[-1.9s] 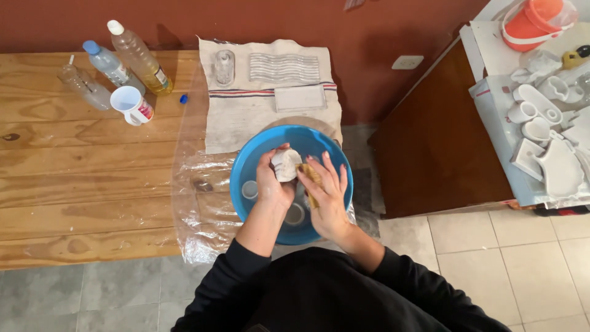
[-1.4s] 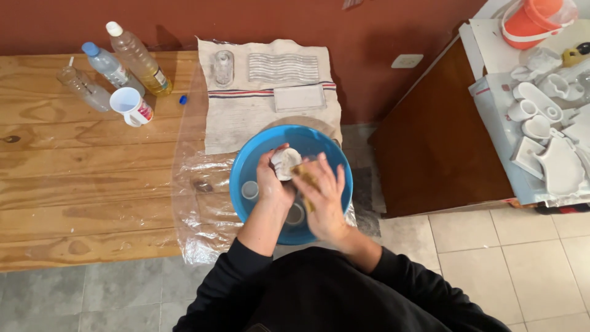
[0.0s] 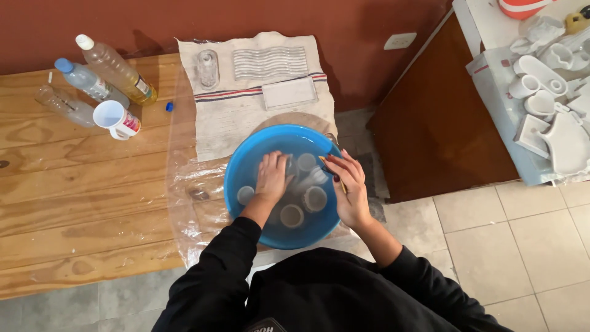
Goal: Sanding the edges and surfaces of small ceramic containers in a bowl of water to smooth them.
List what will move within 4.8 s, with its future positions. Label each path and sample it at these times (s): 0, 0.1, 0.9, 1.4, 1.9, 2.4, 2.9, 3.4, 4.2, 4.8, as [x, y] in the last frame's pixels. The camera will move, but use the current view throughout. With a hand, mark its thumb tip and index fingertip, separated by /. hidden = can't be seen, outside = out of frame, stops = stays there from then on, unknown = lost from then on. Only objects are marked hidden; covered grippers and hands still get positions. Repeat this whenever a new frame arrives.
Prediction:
black and yellow sandpaper: [333, 172] [331, 172] [329, 180] [325, 180] [325, 183] [326, 181] [307, 176] [280, 174] [282, 168] [304, 168]
white shell-shaped ceramic container: [287, 168] hidden hidden hidden hidden [280, 160] [283, 177] [276, 187] [275, 188] [272, 175]
left hand: [291, 176]/[289, 155] [286, 170]/[287, 159] [277, 169]/[278, 165] [273, 171]/[275, 173] [268, 173]/[272, 169] [267, 148]/[274, 150] [272, 162]/[282, 160] [265, 164]/[275, 161] [268, 164]/[276, 162] [260, 158]/[267, 156]
right hand: [335, 176]/[326, 162] [333, 178]/[324, 163] [331, 181]/[322, 171] [329, 182]/[320, 173] [328, 183]/[320, 175] [334, 178]/[326, 171] [318, 170]/[314, 153] [291, 184]/[277, 169] [296, 193]/[272, 178] [312, 190]/[296, 175]

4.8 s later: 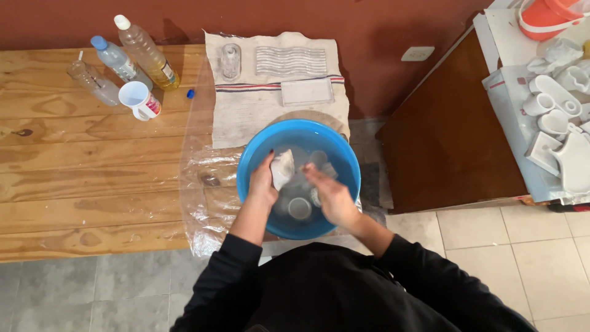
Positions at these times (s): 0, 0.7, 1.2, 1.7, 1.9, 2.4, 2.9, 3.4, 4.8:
black and yellow sandpaper: [315, 161] [341, 163] [345, 161] [347, 159] [363, 170] [391, 180] [390, 175] [385, 181] [304, 179]
white shell-shaped ceramic container: [282, 169] [293, 161] [291, 155] [298, 161] [280, 130] [238, 105] [270, 94] stops
small white cylindrical ceramic cup: [318, 159] [318, 159] [318, 159] [318, 159] [318, 159] [318, 159] [318, 159] hidden [302, 187]
left hand: [272, 151]/[278, 150] [296, 171]/[294, 156] [276, 139]/[301, 146] [291, 152]/[295, 146] [291, 136]/[273, 114] [250, 114]/[235, 91] [312, 146]/[312, 131] [313, 168]/[318, 163] [312, 196]/[300, 174]
right hand: [322, 184]/[307, 167] [347, 174]/[340, 159] [351, 166]/[346, 152] [359, 166]/[353, 153] [376, 175]/[370, 161] [404, 187]/[398, 174] [405, 179]/[399, 169] [401, 180]/[392, 170] [317, 189]/[300, 176]

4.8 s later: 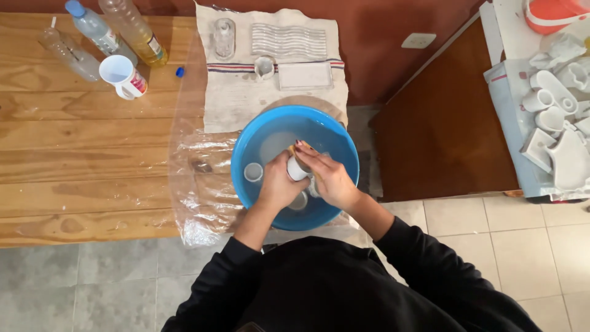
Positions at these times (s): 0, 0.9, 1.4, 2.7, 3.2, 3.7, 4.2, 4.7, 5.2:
black and yellow sandpaper: [300, 158] [304, 168] [305, 175] hidden [302, 167] stops
small white cylindrical ceramic cup: [297, 168] [293, 169] [293, 169] [291, 173] [296, 171] [293, 169] [292, 165] [287, 161] [284, 157]
left hand: [307, 176]/[295, 153] [307, 179]/[293, 162] [307, 176]/[293, 162] [304, 176]/[295, 165] [306, 180]/[295, 159] [303, 177]/[291, 162] [304, 174]/[292, 158] [299, 168]/[284, 154] [297, 165]/[280, 152]
right hand: [313, 168]/[295, 154] [315, 184]/[299, 170] [314, 188]/[298, 172] [307, 185]/[294, 168] [310, 174]/[295, 158] [316, 179]/[300, 158] [316, 174]/[302, 155] [310, 169]/[299, 153] [310, 173]/[300, 154]

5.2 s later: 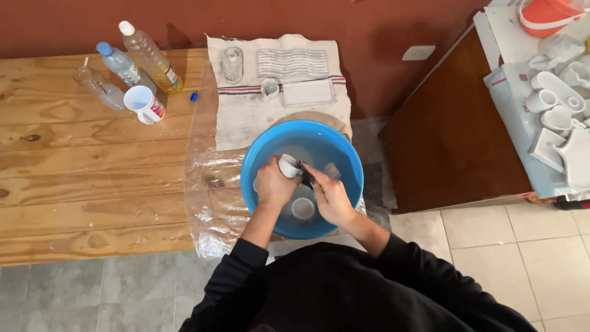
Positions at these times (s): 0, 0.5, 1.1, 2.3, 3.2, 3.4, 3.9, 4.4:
black and yellow sandpaper: [308, 177] [308, 179] [307, 178] [307, 172] [319, 169] [315, 165] [317, 162] [292, 164]
small white cylindrical ceramic cup: [289, 166] [291, 171] [292, 172] [289, 168] [295, 175] [286, 171] [293, 175] [294, 177]
left hand: [302, 173]/[284, 161] [304, 174]/[289, 164] [305, 176]/[291, 168] [302, 175]/[290, 160] [303, 184]/[296, 165] [300, 182]/[296, 166] [301, 181]/[288, 163] [301, 179]/[287, 171]
right hand: [314, 180]/[303, 162] [318, 186]/[305, 166] [318, 184]/[304, 164] [320, 184]/[303, 166] [329, 159]/[320, 152] [328, 157]/[319, 151] [321, 167]/[319, 165] [304, 176]/[297, 164]

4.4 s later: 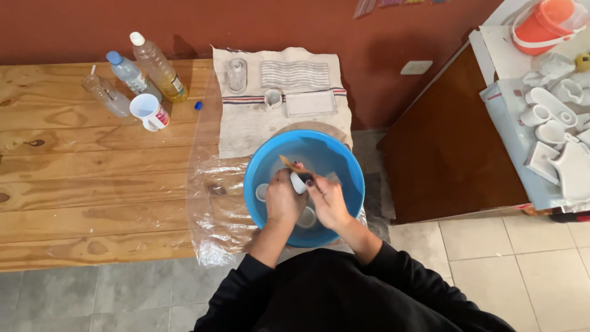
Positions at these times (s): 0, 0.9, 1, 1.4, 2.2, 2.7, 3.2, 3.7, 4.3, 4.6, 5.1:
black and yellow sandpaper: [297, 170] [299, 175] [301, 171] [315, 178] [311, 177] [295, 186] [312, 176] [315, 173] [316, 170] [299, 176] [313, 172]
small white cylindrical ceramic cup: [299, 183] [304, 189] [306, 188] [309, 190] [307, 189] [308, 189] [308, 189] [314, 189] [313, 185] [311, 191] [312, 186]
left hand: [305, 185]/[292, 177] [313, 196]/[311, 178] [312, 204]/[311, 185] [314, 206]/[318, 190] [311, 206]/[314, 190] [312, 208]/[306, 168] [310, 207]/[320, 180] [319, 200]/[315, 183] [318, 194]/[318, 177] [323, 195]/[325, 174] [319, 195]/[319, 175]
right hand: [309, 182]/[301, 170] [318, 188]/[307, 171] [320, 189]/[307, 174] [321, 191]/[306, 174] [321, 191]/[306, 177] [323, 195]/[306, 179] [322, 194]/[305, 178] [323, 184]/[312, 171] [323, 188]/[312, 169] stops

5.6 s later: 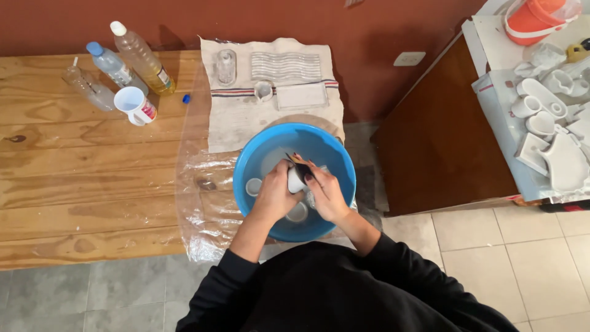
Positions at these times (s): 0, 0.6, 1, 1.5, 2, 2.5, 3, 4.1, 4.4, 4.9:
black and yellow sandpaper: [301, 169] [299, 164] [302, 170] [302, 173] [299, 165] [308, 158] [286, 171] [301, 172] [292, 175] [300, 166]
left hand: [302, 190]/[293, 166] [306, 190]/[295, 174] [310, 194]/[309, 176] [305, 193]/[300, 176] [300, 187]/[290, 170] [299, 189]/[294, 162] [306, 188]/[303, 169] [310, 199]/[307, 180] [306, 193]/[298, 175] [301, 192]/[294, 169]
right hand: [309, 176]/[299, 161] [308, 180]/[297, 166] [309, 185]/[296, 168] [311, 186]/[295, 168] [308, 175]/[299, 162] [319, 168]/[310, 170] [310, 184]/[295, 169] [310, 184]/[296, 169] [307, 180]/[298, 167] [310, 178]/[299, 167]

